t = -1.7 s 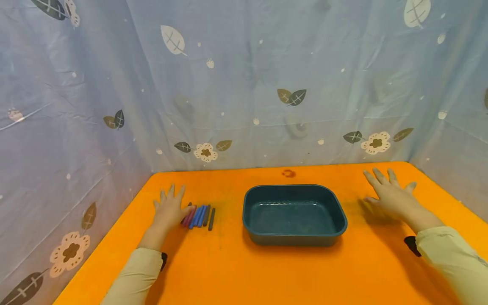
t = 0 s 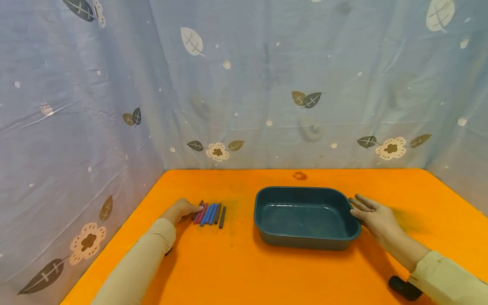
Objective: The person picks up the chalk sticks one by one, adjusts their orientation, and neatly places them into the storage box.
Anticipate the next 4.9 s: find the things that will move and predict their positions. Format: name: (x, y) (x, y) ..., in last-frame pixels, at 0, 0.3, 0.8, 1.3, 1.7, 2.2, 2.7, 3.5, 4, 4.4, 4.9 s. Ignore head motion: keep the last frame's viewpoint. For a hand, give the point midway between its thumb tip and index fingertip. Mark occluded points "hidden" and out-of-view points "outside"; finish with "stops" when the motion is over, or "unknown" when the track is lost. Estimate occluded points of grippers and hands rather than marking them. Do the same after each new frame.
dark gray chalk stick: (198, 209) (197, 208) (192, 209) (204, 205) (222, 203) (245, 200) (261, 199) (289, 200) (306, 200) (316, 203) (322, 208)
left hand: (197, 211) (197, 212) (195, 210) (204, 207) (224, 204) (247, 200) (263, 198) (293, 200) (310, 202) (322, 203) (325, 208)

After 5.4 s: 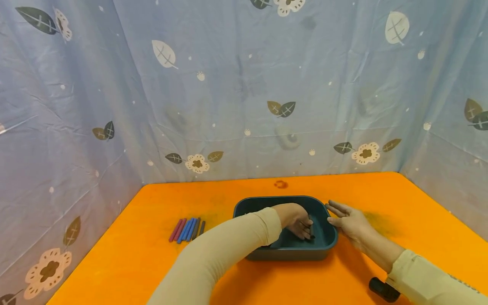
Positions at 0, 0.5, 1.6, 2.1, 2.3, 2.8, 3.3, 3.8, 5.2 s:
dark gray chalk stick: (310, 221) (318, 229) stops

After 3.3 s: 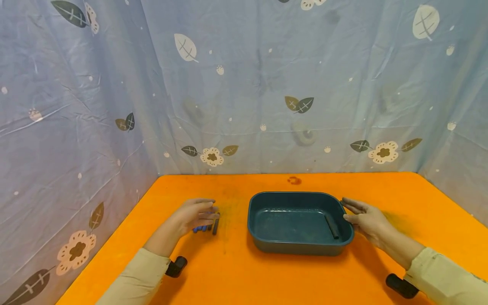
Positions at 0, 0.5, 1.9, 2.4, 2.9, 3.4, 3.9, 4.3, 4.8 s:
pink chalk stick: (194, 220) (194, 220) (194, 220) (194, 220) (192, 220) (193, 215) (205, 213) (213, 211) (231, 210)
left hand: (214, 203) (199, 202) unknown

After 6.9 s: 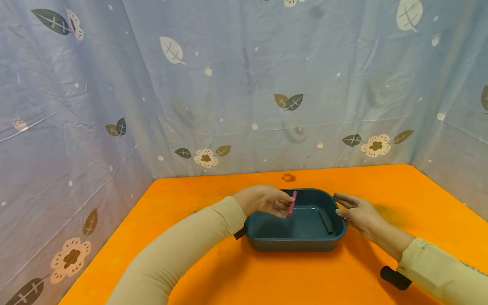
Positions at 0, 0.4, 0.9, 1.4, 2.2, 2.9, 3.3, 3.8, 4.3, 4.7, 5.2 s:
pink chalk stick: (292, 203) (301, 203) (307, 208) (311, 217) (321, 221) stops
left hand: (296, 204) (305, 206) (312, 211) (315, 218) (319, 222) (304, 197) (288, 195) (266, 196) (252, 201) (240, 203) (224, 203)

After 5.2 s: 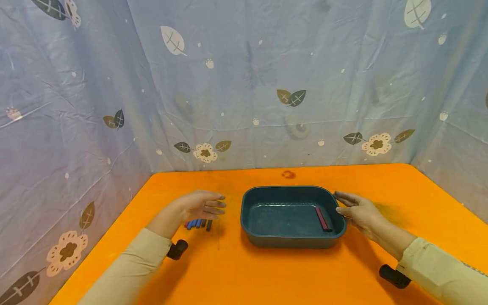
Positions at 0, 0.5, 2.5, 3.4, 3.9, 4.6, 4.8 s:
pink chalk stick: (190, 218) (190, 218) (190, 217) (187, 213) (197, 209) (216, 210) (221, 209)
left hand: (224, 198) (208, 199) (190, 218) (189, 215) (200, 211) (218, 212) (223, 211)

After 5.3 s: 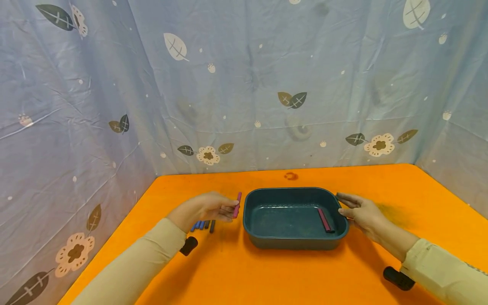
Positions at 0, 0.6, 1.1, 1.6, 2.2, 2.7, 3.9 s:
pink chalk stick: (237, 205) (255, 203) (267, 204) (275, 202) (288, 201) (297, 203) (315, 217)
left hand: (240, 208) (257, 205) (271, 206) (279, 204) (291, 203) (301, 205) (318, 219)

